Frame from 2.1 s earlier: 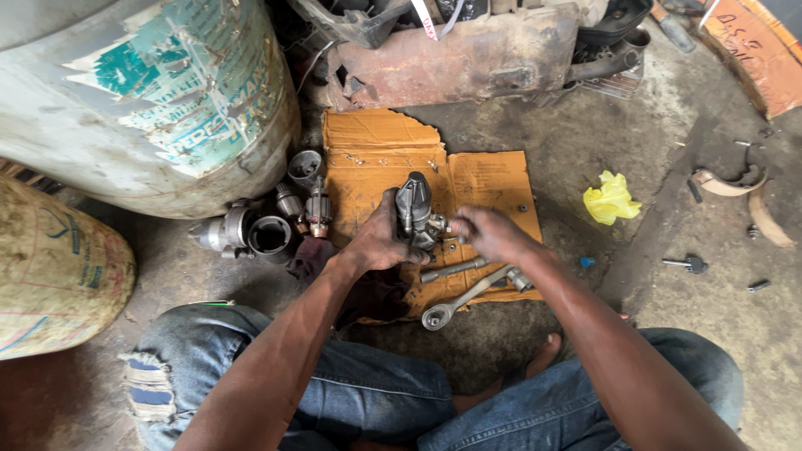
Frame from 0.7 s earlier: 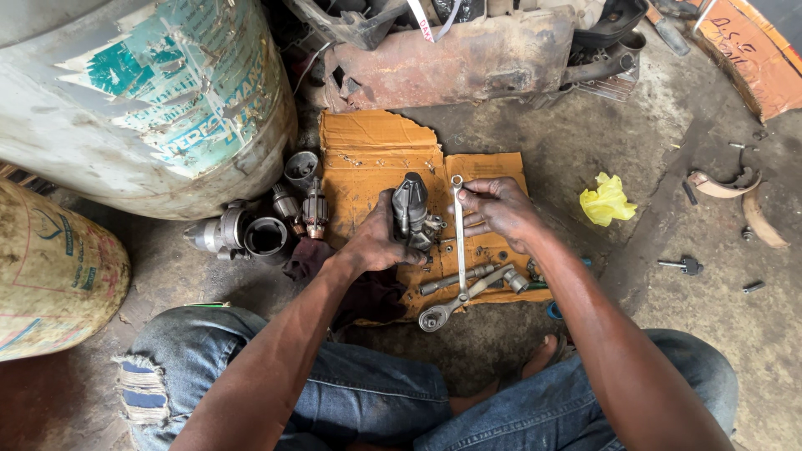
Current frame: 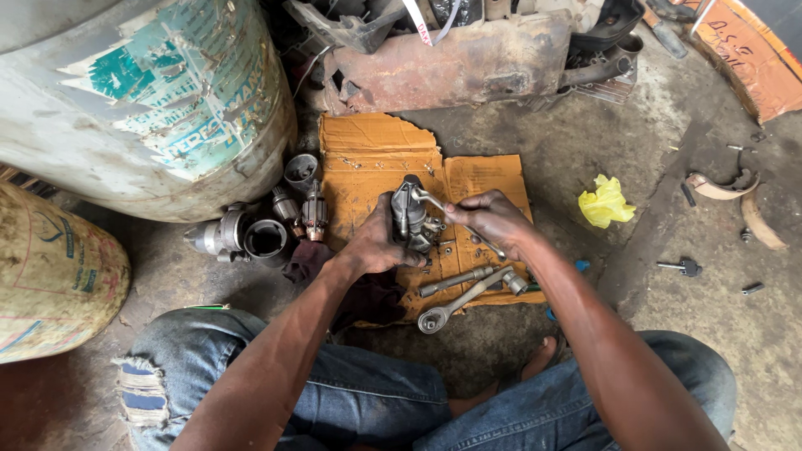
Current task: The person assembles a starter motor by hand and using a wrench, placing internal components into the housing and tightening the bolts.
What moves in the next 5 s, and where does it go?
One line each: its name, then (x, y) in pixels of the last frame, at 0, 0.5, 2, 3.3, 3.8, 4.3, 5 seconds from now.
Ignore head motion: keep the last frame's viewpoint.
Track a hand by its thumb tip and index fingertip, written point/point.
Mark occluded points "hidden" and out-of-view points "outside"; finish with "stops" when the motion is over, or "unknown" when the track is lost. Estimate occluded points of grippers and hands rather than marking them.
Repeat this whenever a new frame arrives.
starter motor nose housing: (410, 209) (413, 213) (410, 206) (419, 198) stops
long silver ring wrench: (460, 223) (463, 175) (471, 183) hidden (473, 198) (470, 273) (471, 190)
slim silver socket extension: (434, 224) (434, 226) (432, 217) (440, 219) (429, 223) (418, 221) (426, 215)
left hand: (422, 268)/(400, 201) (423, 266)/(401, 195) (435, 259)/(388, 190) (419, 248)/(393, 185) (419, 251)/(399, 186) (402, 249)/(384, 178) (421, 250)/(398, 177)
right hand: (446, 213)/(448, 224) (432, 176)/(452, 190) (420, 199)/(418, 190) (463, 204)/(457, 212) (458, 218)/(441, 206) (437, 207)/(437, 230) (465, 211)/(442, 201)

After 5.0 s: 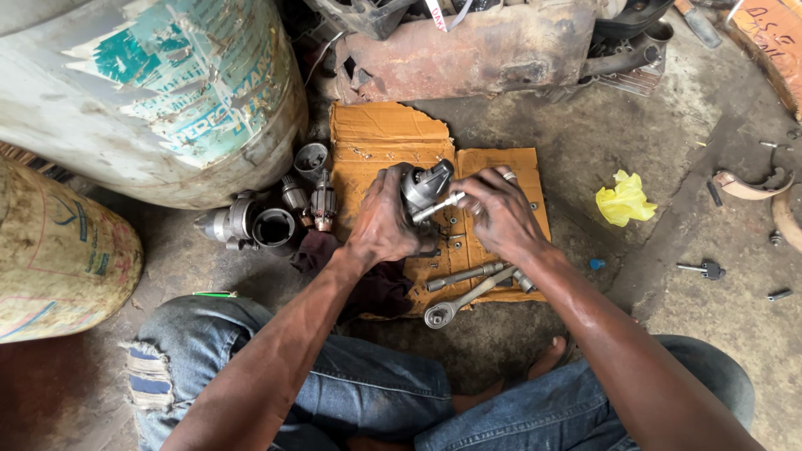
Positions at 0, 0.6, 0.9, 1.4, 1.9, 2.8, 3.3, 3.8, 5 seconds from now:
starter motor nose housing: (426, 187) (428, 197) (429, 205) (425, 196) (427, 198) (423, 196) (422, 199) (418, 191) (395, 179)
long silver ring wrench: (484, 184) (480, 194) (489, 205) (497, 221) (494, 206) (487, 176) (489, 263) (498, 200) hidden
slim silver socket extension: (436, 208) (434, 218) (432, 223) (426, 217) (426, 220) (445, 215) (438, 214) (442, 214) (453, 203)
left hand: (430, 245)/(407, 169) (422, 256)/(409, 175) (417, 261)/(413, 178) (427, 247)/(406, 171) (424, 245)/(408, 171) (428, 251)/(419, 178) (425, 239)/(411, 177) (431, 214)/(418, 188) (401, 165)/(384, 160)
right hand: (477, 205)/(453, 194) (479, 217)/(454, 205) (453, 216)/(457, 209) (446, 215)/(454, 202) (438, 203)/(431, 195) (485, 208)/(452, 196) (450, 206)/(462, 218) (483, 213)/(458, 197) (482, 187)/(475, 195)

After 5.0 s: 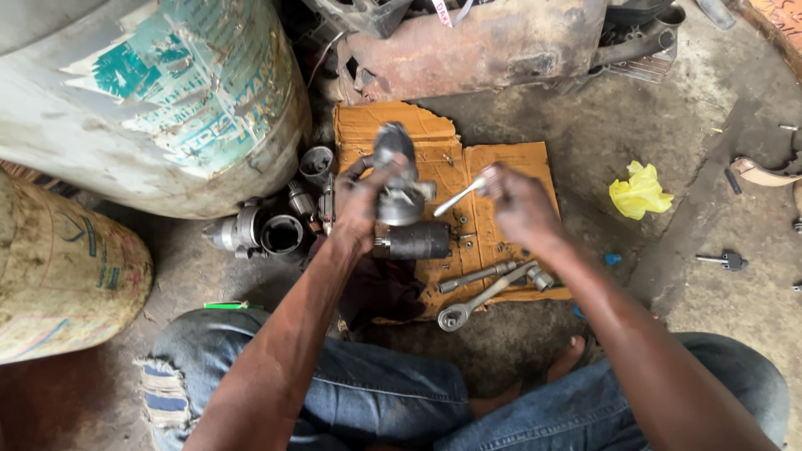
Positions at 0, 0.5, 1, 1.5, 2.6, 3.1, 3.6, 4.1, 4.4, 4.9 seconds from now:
starter motor nose housing: (397, 175) (382, 188) (373, 180) stops
long silver ring wrench: hidden (502, 232) (500, 198) (496, 190) (512, 229) stops
slim silver socket extension: (457, 198) (444, 184) (430, 198) stops
left hand: (402, 161)/(386, 157) (363, 152)/(391, 161) (350, 162)/(383, 159) stops
right hand: (486, 181)/(479, 189) (470, 185)/(474, 185) (455, 203)/(458, 191) (457, 211)/(449, 194) (456, 203)/(466, 212) (439, 207)/(451, 183) (443, 204)/(459, 210) (442, 208)/(452, 198) (429, 209)/(444, 195) (454, 201)/(466, 212)

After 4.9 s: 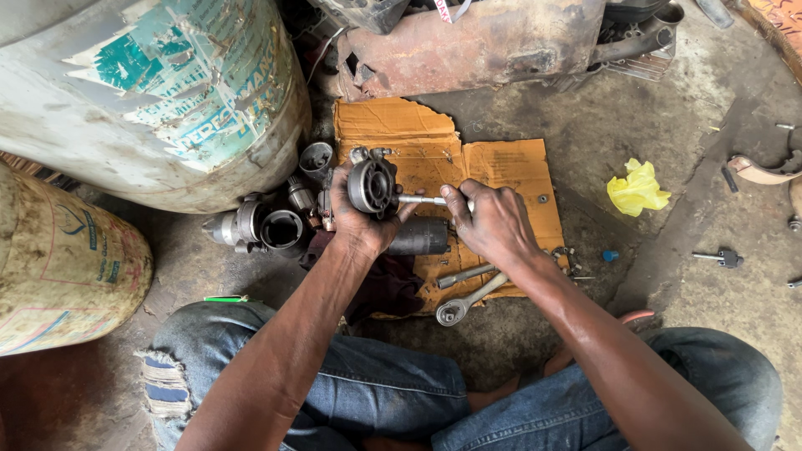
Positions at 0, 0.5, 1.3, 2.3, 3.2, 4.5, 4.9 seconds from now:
starter motor nose housing: (370, 184) (375, 188) (380, 193) stops
long silver ring wrench: (511, 229) (512, 227) (498, 241) (505, 220) (512, 221) (507, 217) (504, 217)
slim silver socket extension: (424, 199) (424, 204) (424, 212) (435, 174) (443, 183) (440, 177) (433, 178)
left hand: (347, 163)/(378, 157) (353, 162)/(383, 159) (363, 163)/(385, 160) (370, 163)/(384, 161) (378, 170)/(393, 171) stops
right hand: (454, 201)/(466, 212) (446, 204)/(460, 207) (468, 233)/(458, 210) (466, 192)/(463, 186) (458, 200)/(466, 184) (454, 187)/(466, 177) (456, 191)/(464, 185)

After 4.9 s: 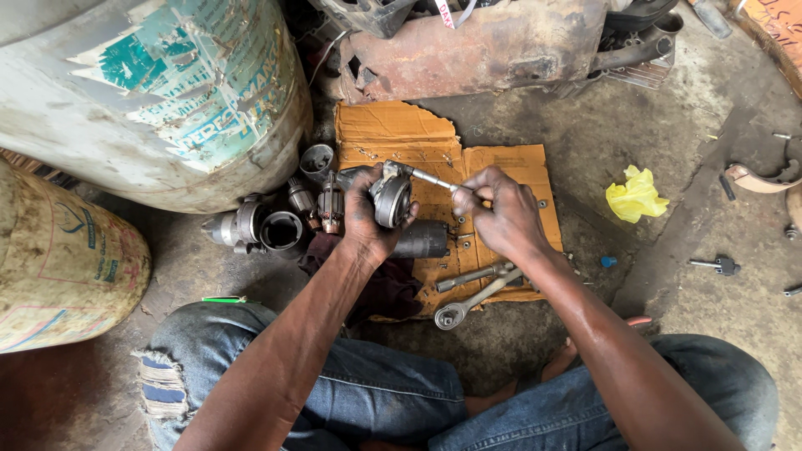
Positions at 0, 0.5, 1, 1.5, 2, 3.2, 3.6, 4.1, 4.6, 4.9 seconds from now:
starter motor nose housing: (386, 193) (386, 194) (388, 197) (389, 198) (387, 197) (394, 203) (399, 205) (389, 202) (387, 202) (394, 203)
long silver ring wrench: (505, 220) (505, 222) (500, 229) (484, 305) (500, 239) (502, 221) (504, 223) (494, 232) (509, 210) (520, 179)
slim silver socket extension: (435, 180) (435, 182) (437, 185) (447, 208) (439, 195) (434, 179) (437, 183) (431, 176) (431, 176) (444, 185)
left hand: (378, 170)/(391, 170) (378, 170)/(392, 171) (381, 169)/(392, 170) (397, 178)/(404, 177) (392, 173)/(400, 179) (381, 177)/(406, 176) (386, 179)/(417, 183) (366, 186)/(412, 183) (365, 185)/(407, 182) (376, 186)/(415, 188)
right hand: (458, 193)/(465, 188) (463, 188)/(465, 203) (458, 200)/(467, 189) (475, 227)/(466, 230) (472, 217)/(465, 223) (467, 194)/(463, 182) (460, 199)/(458, 186) (487, 196)/(495, 153) (511, 161)/(487, 168) (475, 194)/(471, 190)

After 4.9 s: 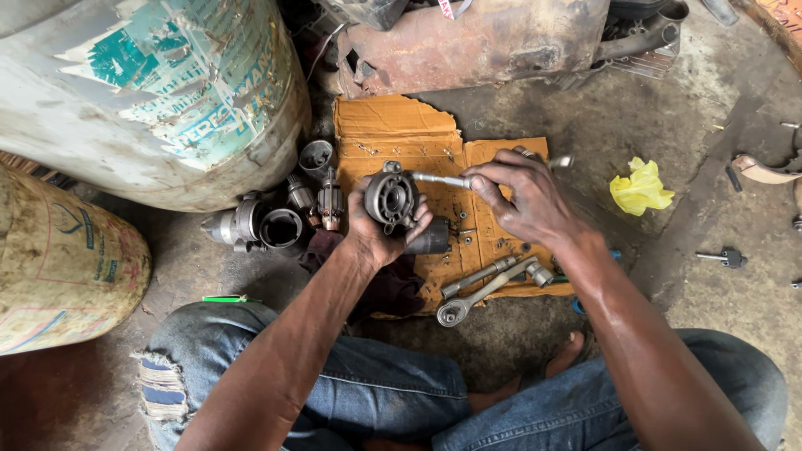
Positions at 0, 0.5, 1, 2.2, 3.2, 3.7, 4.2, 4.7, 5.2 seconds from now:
starter motor nose housing: (391, 198) (390, 197) (377, 187) (378, 178) (382, 180) (365, 180) (352, 170) (356, 167) (379, 175)
long silver ring wrench: (518, 172) (519, 165) (506, 193) (466, 231) (502, 176) (489, 249) (484, 245) (489, 234) (506, 168)
slim silver socket extension: (441, 179) (442, 188) (427, 173) (425, 166) (417, 223) (417, 211) (406, 196) (416, 192) (421, 215)
left hand: (372, 181)/(412, 182) (366, 176)/(414, 189) (363, 153)/(396, 158) (355, 150)/(387, 149) (367, 145)/(396, 158) (348, 140)/(375, 142) (328, 135)/(360, 132) (332, 133)/(362, 131) (364, 146)/(392, 151)
right hand: (472, 188)/(469, 184) (480, 206)/(461, 191) (453, 195)/(470, 195) (462, 180)/(435, 188) (468, 251)/(437, 231) (437, 228)/(445, 247) (438, 200)/(414, 217) (447, 204)/(436, 210) (469, 241)/(441, 224)

